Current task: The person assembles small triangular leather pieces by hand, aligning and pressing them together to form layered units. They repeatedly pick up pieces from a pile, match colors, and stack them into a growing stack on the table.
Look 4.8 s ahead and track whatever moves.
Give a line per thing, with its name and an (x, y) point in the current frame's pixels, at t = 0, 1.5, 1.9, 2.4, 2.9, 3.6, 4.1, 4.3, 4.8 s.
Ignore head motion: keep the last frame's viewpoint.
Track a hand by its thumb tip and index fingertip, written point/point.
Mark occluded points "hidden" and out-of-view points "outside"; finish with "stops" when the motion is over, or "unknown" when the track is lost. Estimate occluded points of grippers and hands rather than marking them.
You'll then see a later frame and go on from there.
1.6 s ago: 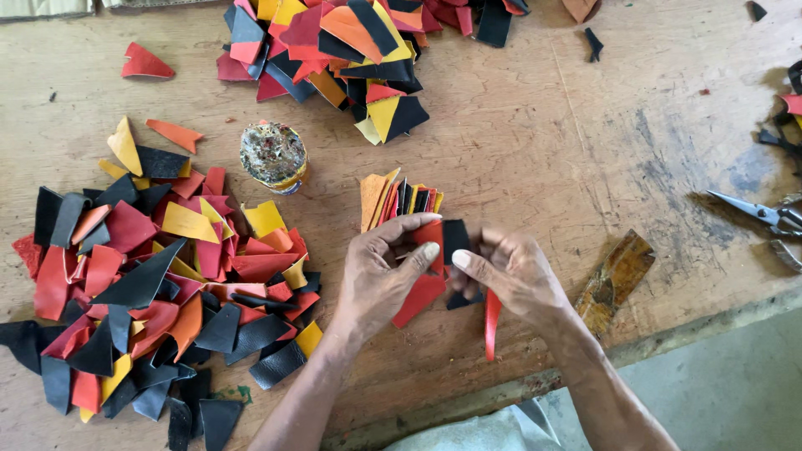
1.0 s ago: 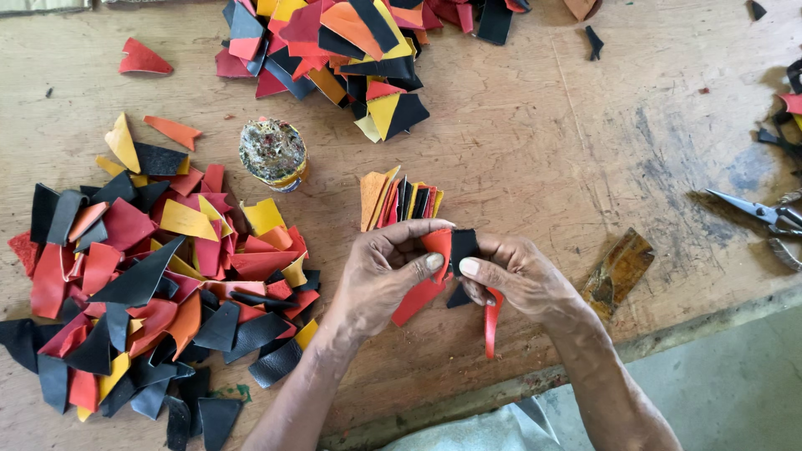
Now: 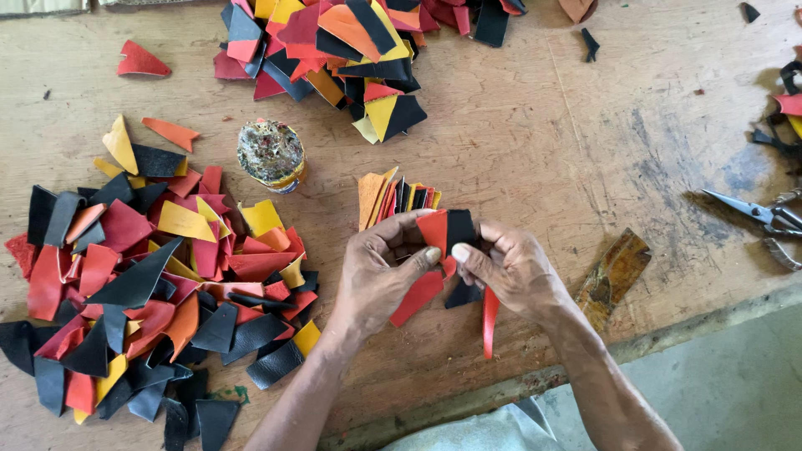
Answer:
joined red and black leather piece: (446, 232) (450, 238) (447, 242) (450, 266) (509, 217) (385, 70) stops
black four-sided leather piece: hidden hidden hidden hidden (464, 249) (467, 244) (475, 241) (491, 238) (499, 220)
left hand: (438, 252)/(438, 217) (442, 252)/(447, 236) (445, 260)/(440, 231) (436, 255)/(440, 238) (379, 212)/(377, 195) (405, 220)/(405, 207) (437, 247)/(438, 230) (434, 242)/(435, 222) (413, 229)/(413, 208)
right hand: (458, 250)/(448, 244) (462, 248)/(447, 259) (460, 256)/(451, 264) (439, 302)/(449, 287) (513, 231)/(517, 212) (458, 252)/(473, 225) (479, 235)/(478, 213) (494, 232)/(489, 213) (480, 269)/(484, 253)

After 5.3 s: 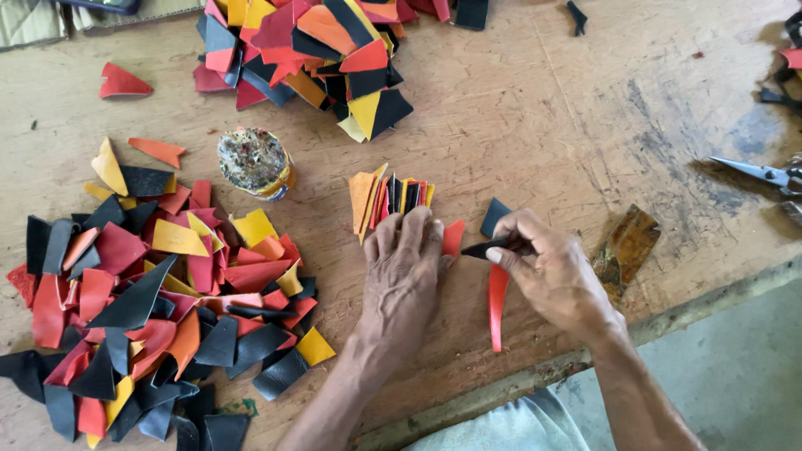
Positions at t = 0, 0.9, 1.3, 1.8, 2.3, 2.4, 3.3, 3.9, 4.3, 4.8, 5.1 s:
black triangular leather piece: (484, 249) (486, 247) (481, 246) (471, 244) (480, 236) (479, 235) (483, 241) (467, 242) (469, 235) stops
small red-orange tapered leather piece: (452, 237) (433, 231) (439, 232) (445, 239) (430, 236) (425, 237) (424, 250) (440, 236) stops
left hand: (437, 260)/(439, 218) (449, 263)/(435, 221) (442, 259)/(440, 212) (447, 265)/(440, 208) (429, 248)/(408, 230) (427, 252)/(414, 220) (436, 261)/(436, 242) (441, 261)/(442, 231) (446, 268)/(443, 217) stops
right hand: (492, 258)/(493, 249) (493, 256)/(493, 228) (488, 254)/(487, 226) (477, 249)/(478, 219) (496, 239)/(500, 223) (495, 241)/(496, 223) (492, 256)/(497, 223) (477, 259)/(476, 227) (476, 256)/(477, 220) (473, 254)/(475, 219) (467, 261)/(471, 215)

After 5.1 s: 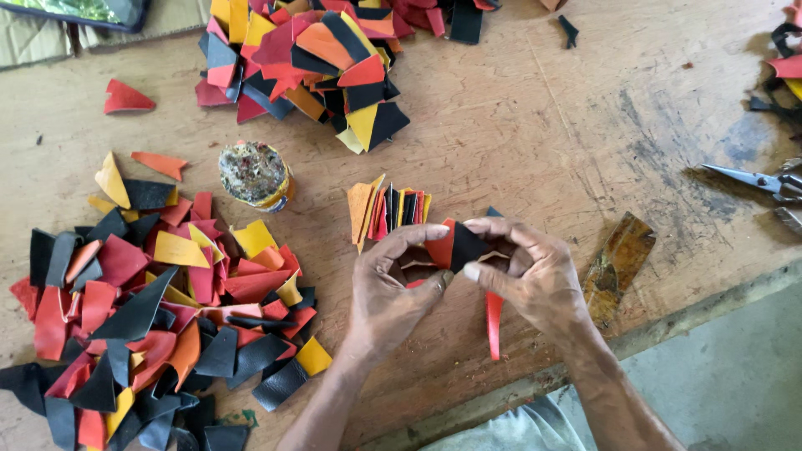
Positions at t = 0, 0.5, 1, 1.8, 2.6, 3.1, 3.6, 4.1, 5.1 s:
black triangular leather piece: (466, 246) (469, 242) (479, 249) (495, 263) (482, 254) (485, 258) (489, 261) stops
small red-orange tapered leather piece: (441, 246) (439, 242) (452, 253) (459, 274) (451, 282) (446, 288) stops
yellow triangular leather piece: (426, 207) (426, 207) (426, 207) (426, 207) (426, 207) (426, 207) (423, 208) (475, 193) (447, 260)
red rectangular leather piece: hidden hidden hidden hidden hidden (414, 213) (419, 213) (468, 196) (403, 240)
crimson leather piece: hidden hidden hidden hidden hidden hidden (417, 225) (460, 205) hidden
left hand: (446, 277)/(443, 232) (448, 274)/(442, 231) (453, 278)/(455, 236) (460, 275)/(459, 259) (449, 284)/(464, 254) (410, 241)/(402, 204) (393, 239)/(396, 207) (411, 249)/(402, 209) (392, 232)/(393, 216)
right hand: (468, 270)/(471, 225) (554, 205)/(552, 189) (526, 226)/(520, 209) (504, 269)/(500, 253) (485, 250)/(491, 232) (422, 233)/(425, 208) (435, 230)/(428, 205) (484, 218)/(485, 206) (467, 255)/(462, 244)

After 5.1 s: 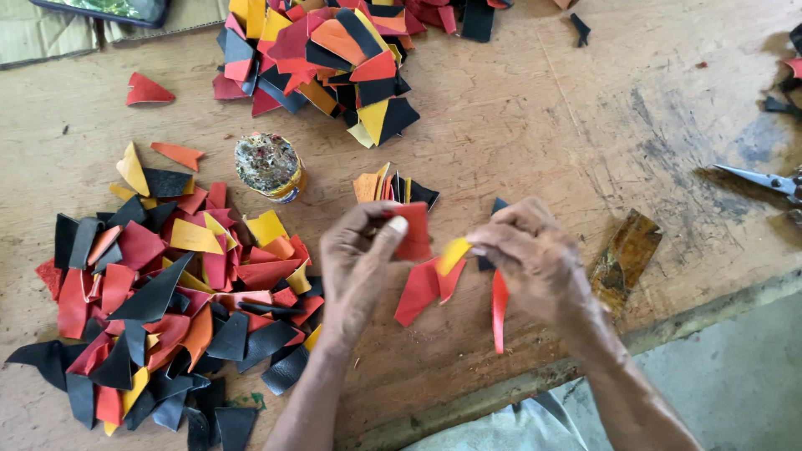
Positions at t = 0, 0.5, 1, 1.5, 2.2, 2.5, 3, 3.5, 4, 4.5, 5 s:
yellow triangular leather piece: (454, 253) (510, 215) (518, 213) (530, 220) (537, 230) (530, 240) (522, 240) (485, 250) (490, 277) (497, 237) (503, 229)
red rectangular leather piece: (411, 232) (442, 231) (470, 236) (479, 247) (479, 247) (479, 247) (479, 247) (479, 247) (488, 258) (502, 260) (502, 260)
crimson leather piece: hidden hidden hidden (462, 236) (462, 236) (462, 236) (462, 236) (462, 236) (476, 256) (451, 244) (456, 236)
broad red leather piece: (417, 292) (417, 292) (417, 292) (417, 292) (424, 285) (428, 282) (434, 277) (428, 285) (423, 294) (416, 303) (416, 303)
left hand: (401, 224)/(402, 209) (432, 237)/(429, 208) (442, 253)/(456, 205) (432, 265)/(434, 249) (460, 283)/(478, 246) (455, 268)/(457, 251) (428, 297)/(438, 257) (427, 277)/(445, 243) (472, 263)/(468, 255) (432, 235)/(430, 234) (439, 253)/(441, 217)
right hand: (474, 249)/(470, 238) (538, 226)/(532, 206) (535, 228)/(537, 217) (542, 230)/(538, 220) (538, 250)/(544, 236) (535, 246)/(540, 236) (533, 247)/(535, 243) (494, 263)/(502, 251) (495, 276)/(506, 272) (510, 257)/(505, 243) (517, 232)/(515, 220)

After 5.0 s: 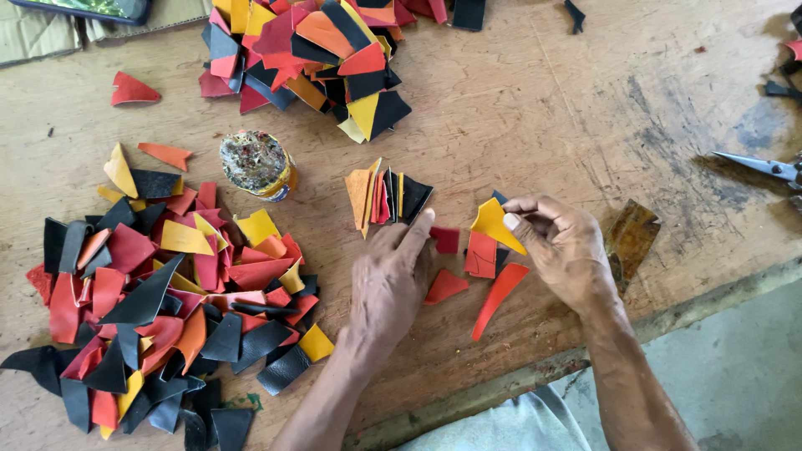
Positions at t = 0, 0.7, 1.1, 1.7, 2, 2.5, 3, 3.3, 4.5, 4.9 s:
small red-orange tapered leather piece: (445, 286) (445, 283) (448, 268) (425, 234) (440, 226) (432, 211) (431, 214) (435, 212) (410, 221) (409, 223)
yellow triangular leather piece: (494, 223) (504, 223) (503, 221) (468, 221) (485, 233) (468, 238) (455, 227) (458, 224) (458, 230) (457, 221)
left hand: (427, 249)/(428, 212) (446, 296)/(437, 268) (438, 283)/(432, 264) (436, 266)/(426, 219) (432, 257)/(417, 210) (431, 250)/(430, 231) (435, 258)/(431, 210) (425, 243)/(429, 207) (425, 248)/(421, 213) (425, 254)/(419, 209)
right hand: (508, 225)/(506, 213) (523, 224)/(520, 210) (521, 224)/(526, 212) (471, 259)/(484, 221) (503, 241)/(509, 218) (474, 240)/(489, 211) (468, 248)/(473, 203) (469, 249)/(475, 201) (461, 248)/(464, 207) (460, 241)/(462, 204)

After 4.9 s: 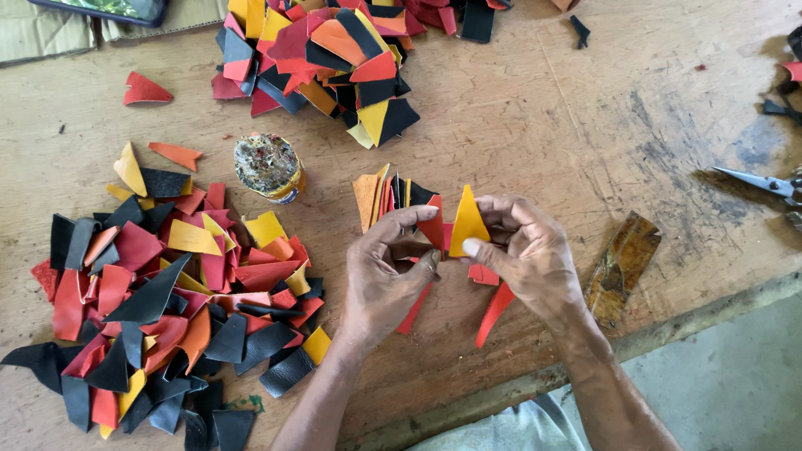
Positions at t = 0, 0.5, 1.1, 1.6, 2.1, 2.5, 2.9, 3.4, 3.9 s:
small red-orange tapered leather piece: (431, 223) (431, 223) (431, 224) (432, 223) (432, 221) (437, 221) (437, 224) (453, 235) (437, 226)
left hand: (436, 258)/(432, 212) (437, 261)/(433, 210) (434, 262)/(433, 207) (433, 260)/(430, 204) (436, 260)/(426, 201) (441, 255)/(410, 192) (442, 250)/(418, 207) (446, 260)/(428, 214) (441, 252)/(426, 216)
right hand: (470, 246)/(473, 209) (466, 257)/(473, 207) (460, 272)/(463, 210) (459, 268)/(466, 210) (461, 263)/(468, 209) (458, 258)/(460, 218) (458, 255)/(462, 230) (460, 258)/(461, 240) (462, 253)/(465, 239)

